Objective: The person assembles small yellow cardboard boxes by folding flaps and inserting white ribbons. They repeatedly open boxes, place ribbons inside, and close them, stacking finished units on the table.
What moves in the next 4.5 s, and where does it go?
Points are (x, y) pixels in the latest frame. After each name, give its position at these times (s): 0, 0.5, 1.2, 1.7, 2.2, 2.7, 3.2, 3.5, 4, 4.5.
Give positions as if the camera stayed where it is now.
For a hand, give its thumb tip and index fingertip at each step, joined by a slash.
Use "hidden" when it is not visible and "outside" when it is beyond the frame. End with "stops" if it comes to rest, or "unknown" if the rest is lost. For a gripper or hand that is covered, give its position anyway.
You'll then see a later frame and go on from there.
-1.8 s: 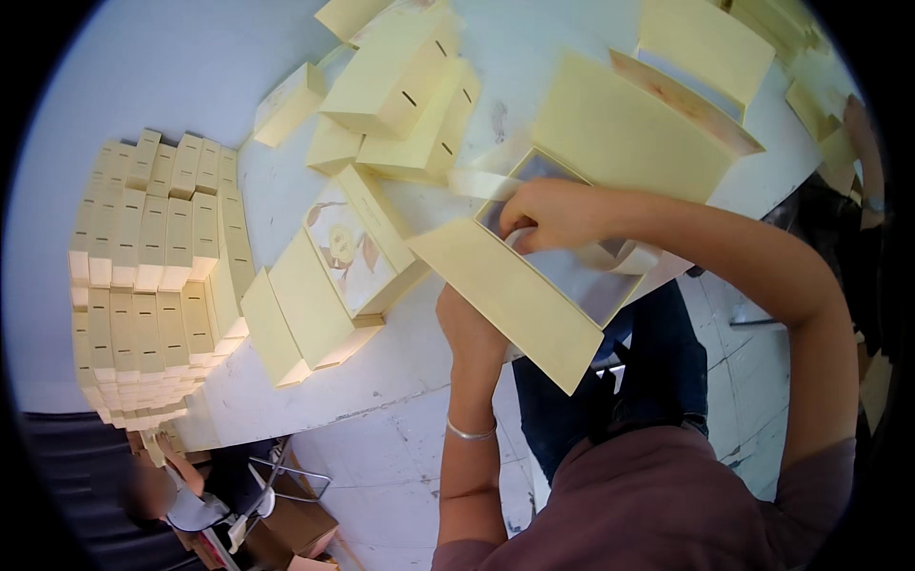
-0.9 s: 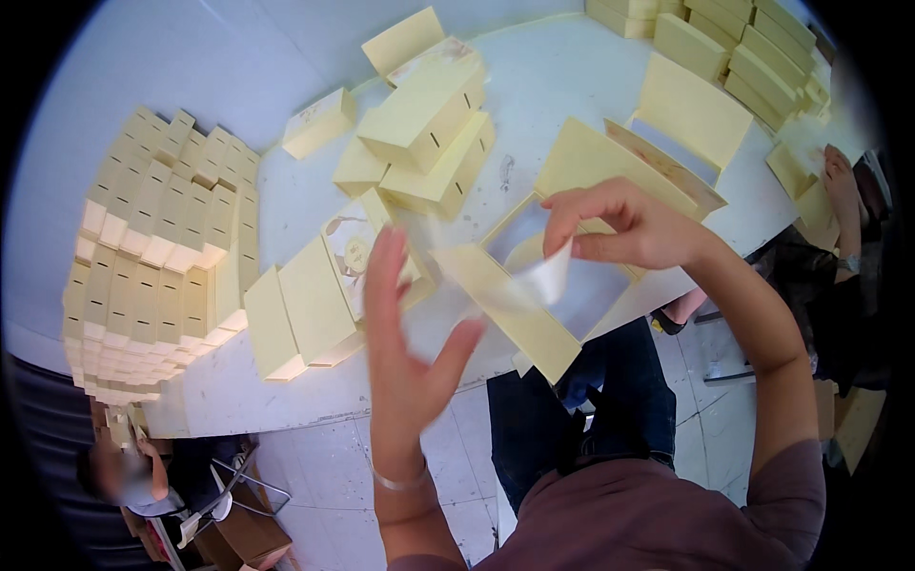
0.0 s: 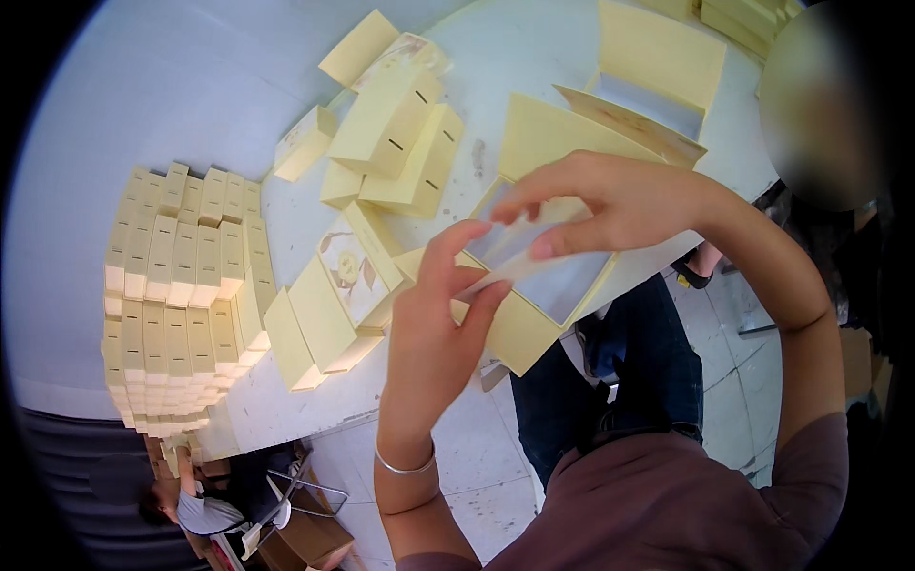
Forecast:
yellow cardboard gift box: (540, 257) (525, 252) (524, 257) (525, 262) (519, 254) (528, 257) (700, 100) (692, 99) stops
white satin ribbon: (508, 268) (528, 232) (531, 234) (529, 240) (533, 296) (526, 377) (620, 219) (599, 126) stops
yellow cardboard gift box: (360, 264) (360, 264) (360, 264) (360, 264) (360, 264) (360, 264) (358, 257) (446, 294) (475, 300) (485, 312)
left hand: (507, 291)/(479, 229) (499, 354)/(424, 313) (496, 363)/(415, 319) (474, 363)/(417, 326) (506, 348)/(495, 340) (504, 413)/(501, 414) (429, 279)/(370, 251) (516, 338)/(464, 289) (500, 318)/(452, 246) (408, 341)/(408, 272)
right hand: (532, 245)/(516, 232) (572, 280)/(567, 278) (570, 295)/(565, 291) (554, 308)/(549, 306) (541, 307)/(525, 300) (590, 354)/(573, 313) (735, 168)/(725, 135) (703, 260)/(705, 214) (508, 314)/(504, 246) (458, 280)/(439, 246)

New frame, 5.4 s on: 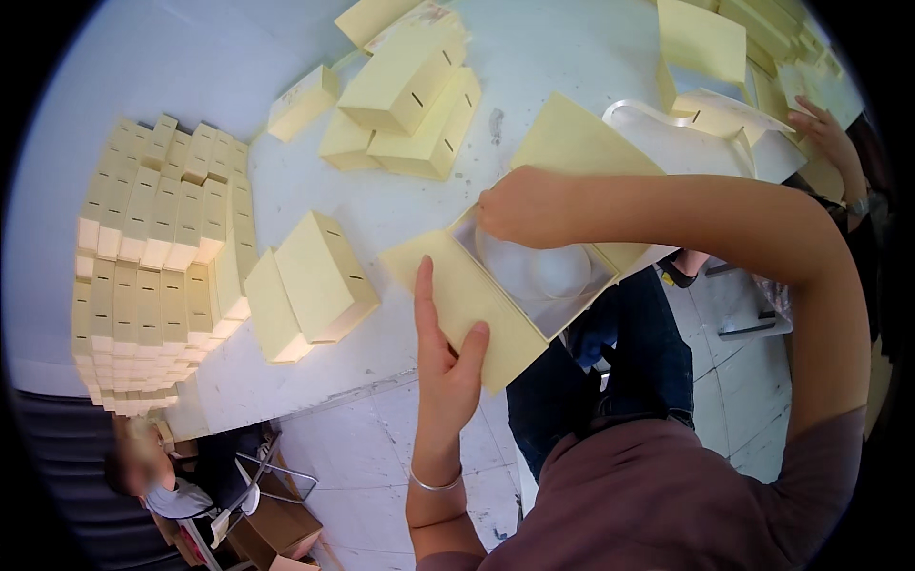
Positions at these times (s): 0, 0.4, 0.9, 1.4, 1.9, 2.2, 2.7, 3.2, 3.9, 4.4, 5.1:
yellow cardboard gift box: (536, 264) (535, 263) (536, 258) (528, 263) (530, 259) (529, 258) (547, 247) (547, 247) (547, 247) (510, 269) (512, 263)
white satin ribbon: (529, 271) (533, 270) (544, 261) (541, 299) (538, 321) (531, 324) (486, 256) (502, 219) (533, 237) (536, 207) (524, 209)
left hand: (481, 326)/(432, 259) (481, 320)/(413, 255) (472, 322)/(425, 258) (402, 297)/(387, 277) (468, 296)/(464, 291) (459, 294)/(456, 295) (377, 433)/(378, 438) (380, 374)/(338, 341) (441, 311)/(404, 273) (512, 351)/(503, 333) (512, 349)/(501, 329)
right hand: (518, 232)/(513, 223) (515, 238)/(505, 238) (540, 256)/(551, 248) (513, 245)/(513, 248) (488, 263)/(486, 266) (476, 272)/(477, 270) (514, 194)/(489, 197) (529, 197)/(513, 199) (570, 260)/(565, 262) (566, 293)/(558, 291) (557, 302)/(537, 303)

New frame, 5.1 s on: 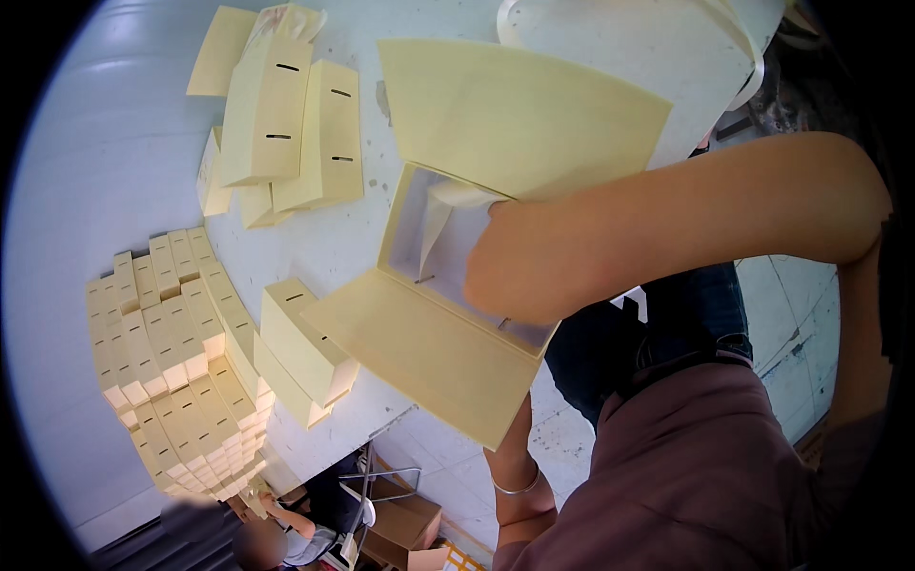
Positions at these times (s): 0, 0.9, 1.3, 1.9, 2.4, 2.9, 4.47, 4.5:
yellow cardboard gift box: (469, 261) (469, 251) (551, 75) outside stops
white satin ribbon: (446, 203) (487, 277) (458, 288) (469, 247) stops
yellow cardboard gift box: (266, 111) (266, 111) (266, 111) (248, 117) (464, 295) (459, 305) (466, 267) (471, 260)
left hand: (510, 350)/(489, 335) (495, 412)/(497, 413) (463, 378)/(454, 380) (264, 154)/(226, 151) (415, 347)/(411, 313) (503, 349)/(370, 339) (438, 363)/(395, 354) (444, 359)/(397, 353)
right hand: (537, 294)/(517, 296) (568, 364)/(536, 320) (644, 181)/(610, 149) (720, 218)/(720, 182) (472, 262)/(431, 193) (501, 252)/(447, 242) (467, 187)/(446, 180) (470, 193)/(457, 185)

